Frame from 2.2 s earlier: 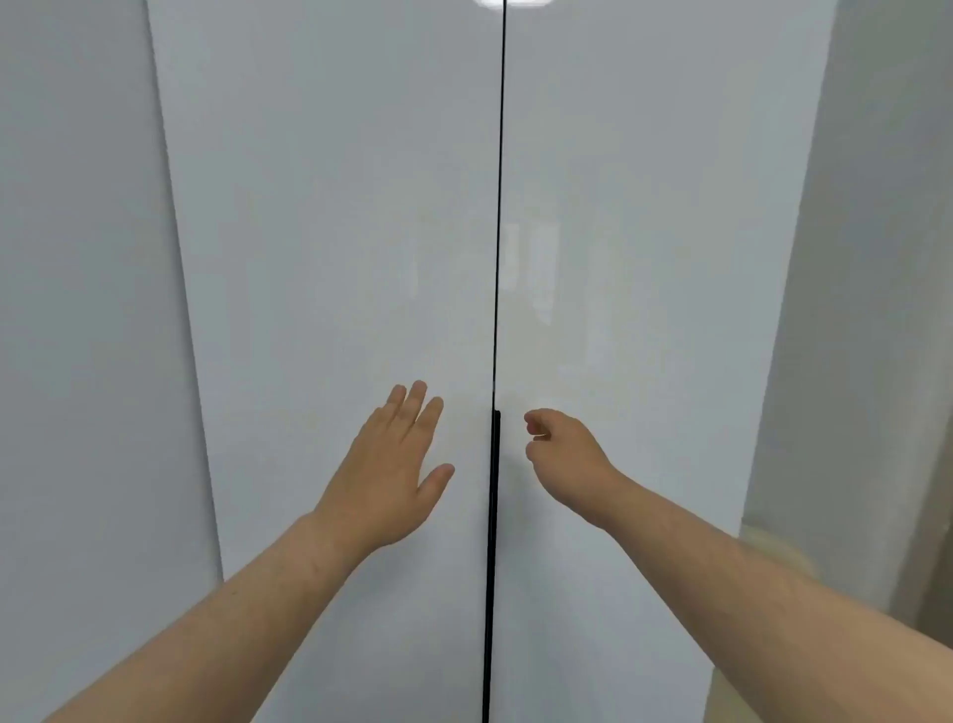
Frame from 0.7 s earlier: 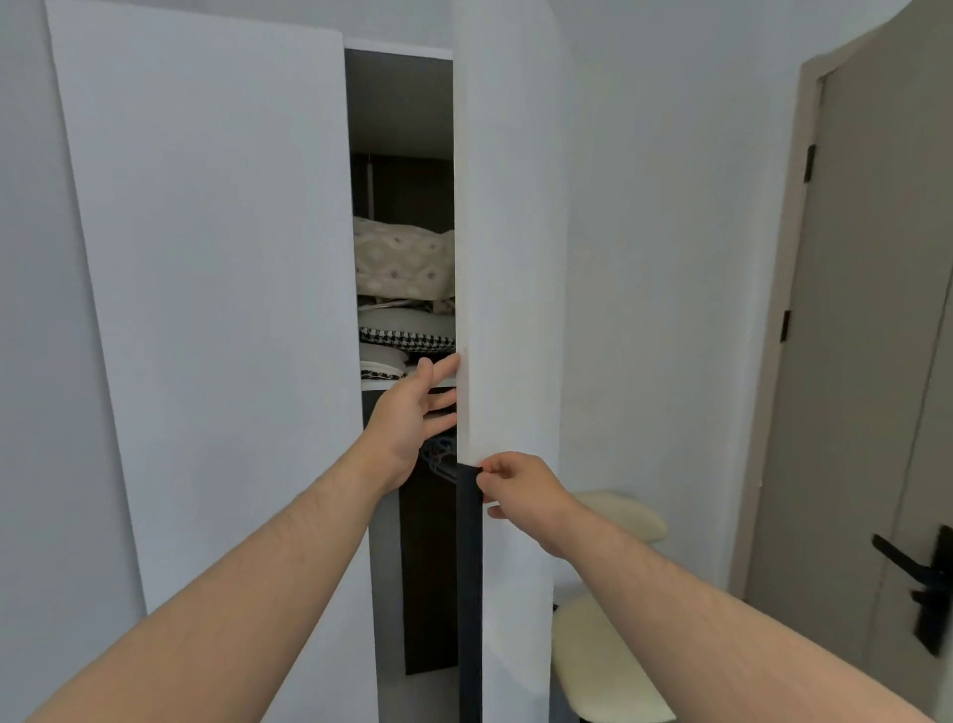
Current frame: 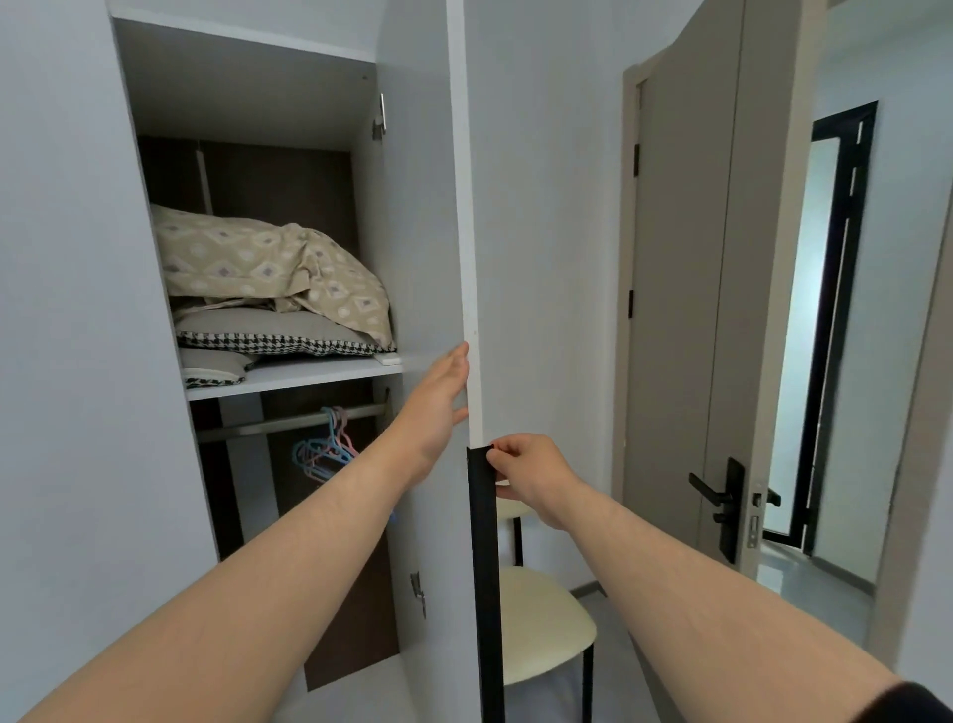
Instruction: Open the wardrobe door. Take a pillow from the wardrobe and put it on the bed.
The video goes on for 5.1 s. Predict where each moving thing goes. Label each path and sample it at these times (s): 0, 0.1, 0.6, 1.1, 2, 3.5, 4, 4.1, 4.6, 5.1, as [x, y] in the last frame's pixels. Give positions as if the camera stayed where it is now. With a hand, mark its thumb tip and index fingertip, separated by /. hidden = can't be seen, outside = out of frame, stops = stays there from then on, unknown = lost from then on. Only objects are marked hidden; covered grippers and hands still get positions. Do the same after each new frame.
white wardrobe door with black handle: [432, 358] [443, 358] [442, 314] stops
plain white wardrobe door: [82, 373] [82, 373] [82, 373] [82, 373] outside outside outside outside outside outside
left hand: [463, 355]/[469, 338] [473, 353]/[479, 339] [320, 377]/[309, 343] [127, 398]/[101, 348] [185, 368]/[141, 319] outside outside outside outside [72, 266]/[52, 233]
right hand: [493, 457]/[480, 466] [504, 455]/[489, 462] [428, 407]/[426, 367] [237, 404]/[228, 374] [240, 407]/[241, 391] outside outside outside outside [250, 281]/[263, 257]

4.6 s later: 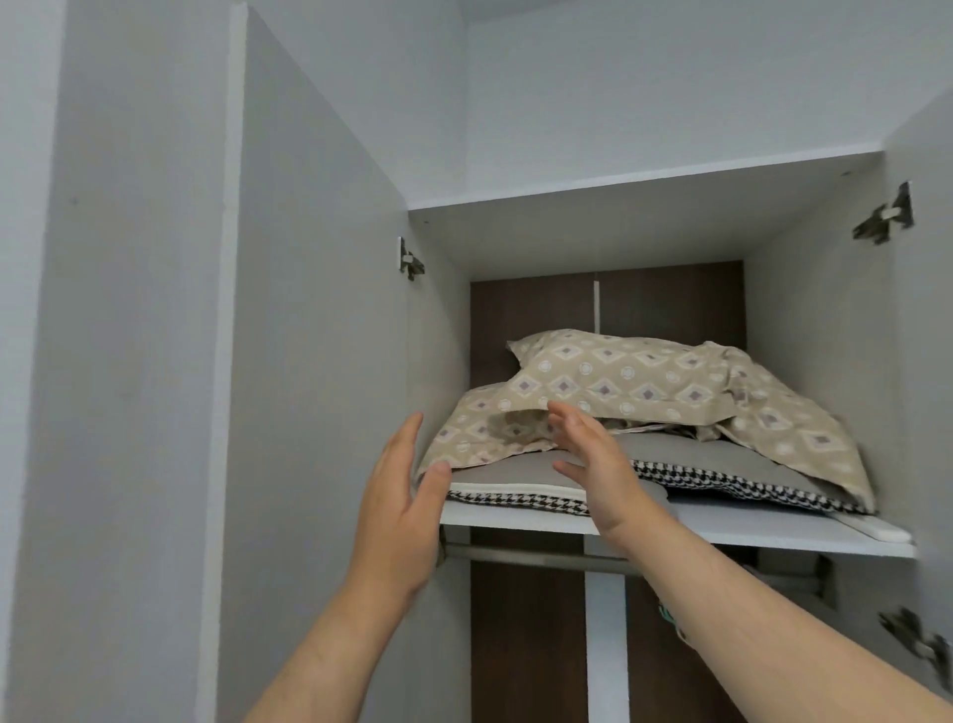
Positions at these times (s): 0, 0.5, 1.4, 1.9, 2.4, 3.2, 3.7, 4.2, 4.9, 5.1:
beige diamond-patterned pillow: [677, 391] [677, 391] [672, 392] [645, 394] [648, 399] [661, 425] [654, 514] outside outside hidden
left hand: [442, 462]/[424, 406] [615, 399]/[589, 367] [636, 327]/[599, 330] [610, 357]/[574, 372] [585, 364]/[577, 370] [560, 366]/[547, 370] [522, 446]/[513, 456] [459, 608]/[443, 624] outside outside
right hand: [566, 416]/[546, 399] [753, 415]/[760, 385] [806, 356]/[815, 382] [754, 406]/[764, 411] [751, 391]/[759, 399] [820, 382]/[843, 392] [874, 471]/[907, 482] outside unknown

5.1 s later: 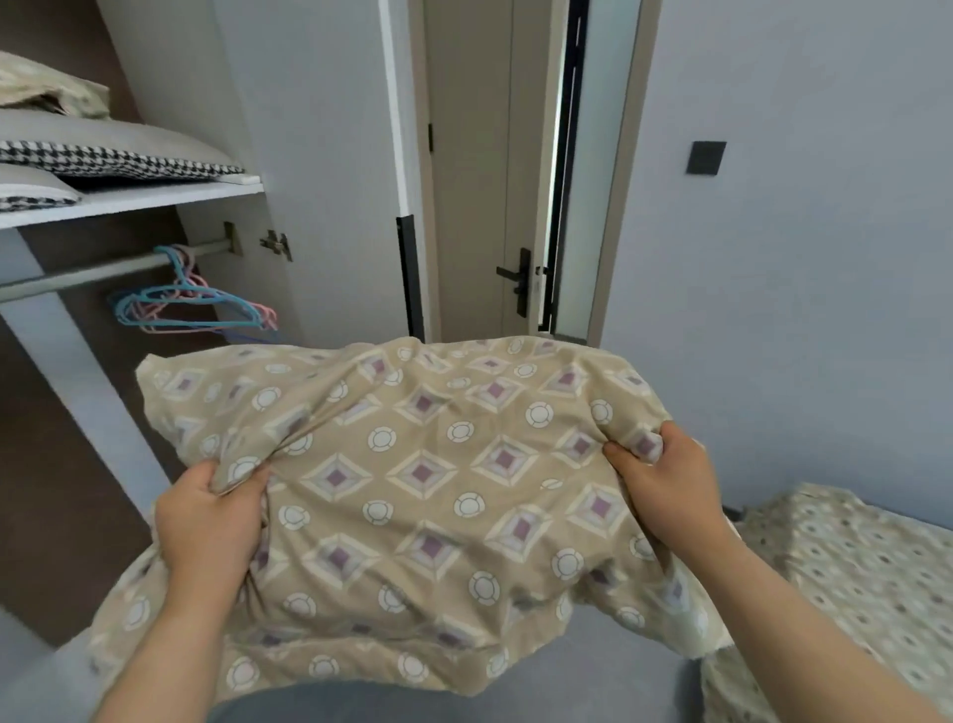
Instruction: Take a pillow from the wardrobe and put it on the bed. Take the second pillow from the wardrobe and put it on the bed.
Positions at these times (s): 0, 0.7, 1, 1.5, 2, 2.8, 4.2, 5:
beige diamond-patterned pillow: [424, 507] [720, 527] [760, 485] [934, 578] outside outside outside hidden
left hand: [263, 463]/[253, 481] [615, 425]/[604, 438] [685, 386]/[671, 394] [895, 454]/[863, 456] outside outside outside unknown
right hand: [608, 442]/[635, 454] outside outside outside outside outside outside outside

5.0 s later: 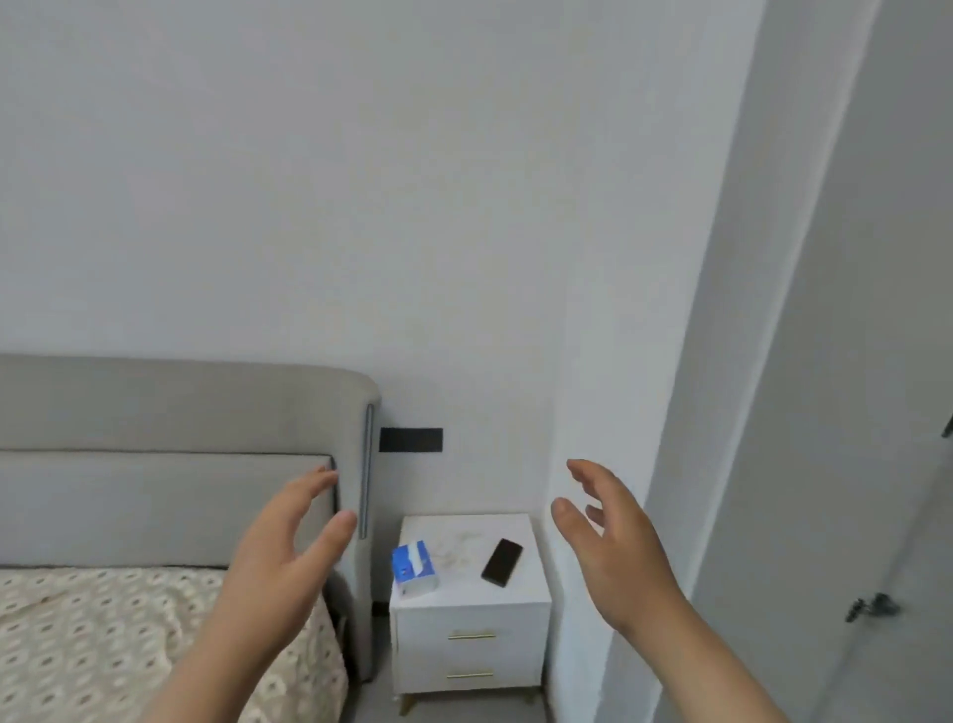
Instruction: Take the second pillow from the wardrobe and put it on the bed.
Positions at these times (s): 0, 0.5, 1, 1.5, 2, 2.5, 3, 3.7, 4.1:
left hand: [351, 508]/[341, 469] [624, 463]/[630, 419] outside outside outside outside outside outside outside
right hand: [556, 498]/[564, 460] [892, 559]/[932, 525] outside unknown

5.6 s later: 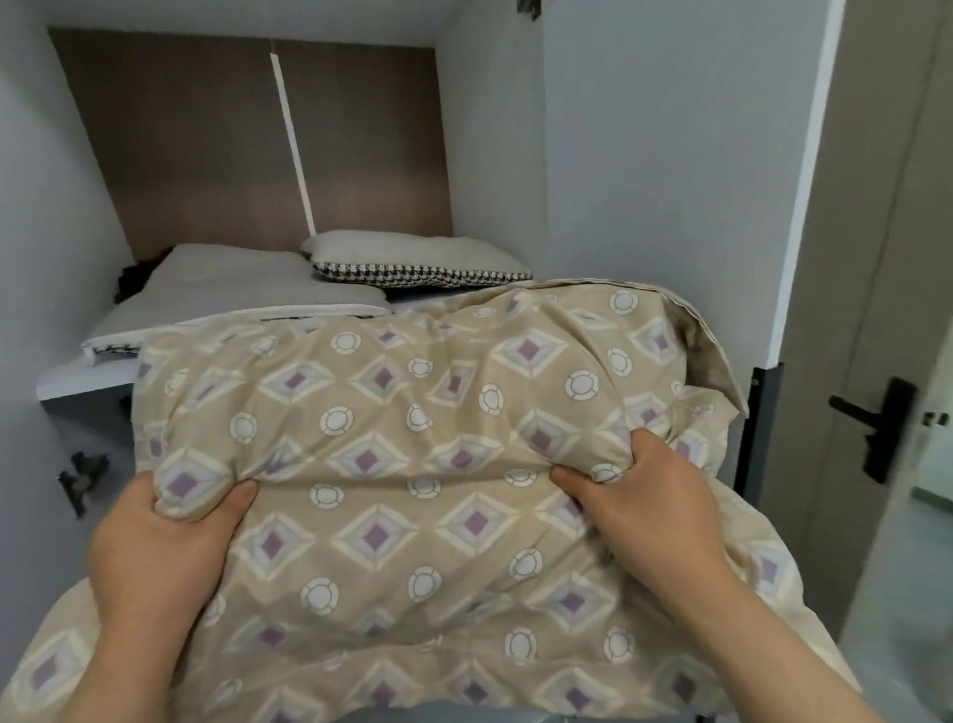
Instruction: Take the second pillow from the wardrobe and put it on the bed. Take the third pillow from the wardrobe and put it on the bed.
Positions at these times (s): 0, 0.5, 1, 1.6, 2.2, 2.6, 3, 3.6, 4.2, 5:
beige diamond-patterned pillow: [410, 507] [685, 685] outside hidden hidden hidden hidden hidden hidden hidden
right hand: [549, 460]/[602, 464] outside unknown

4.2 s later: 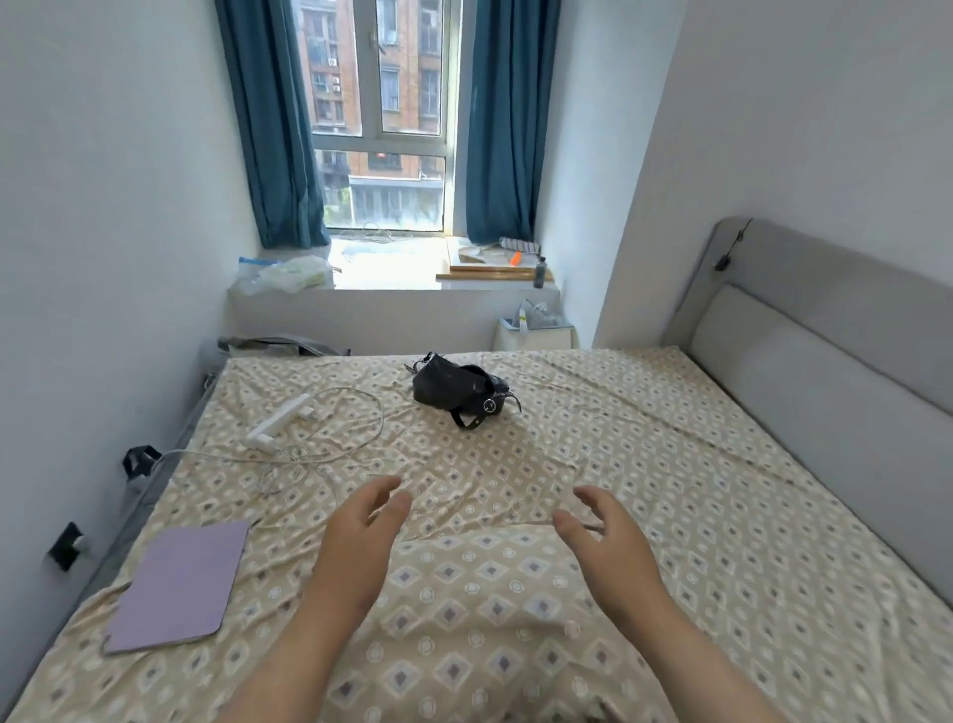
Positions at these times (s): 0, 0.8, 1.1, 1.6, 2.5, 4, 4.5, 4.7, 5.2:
left hand: [405, 492]/[405, 473] outside unknown
right hand: [556, 508]/[569, 483] outside unknown

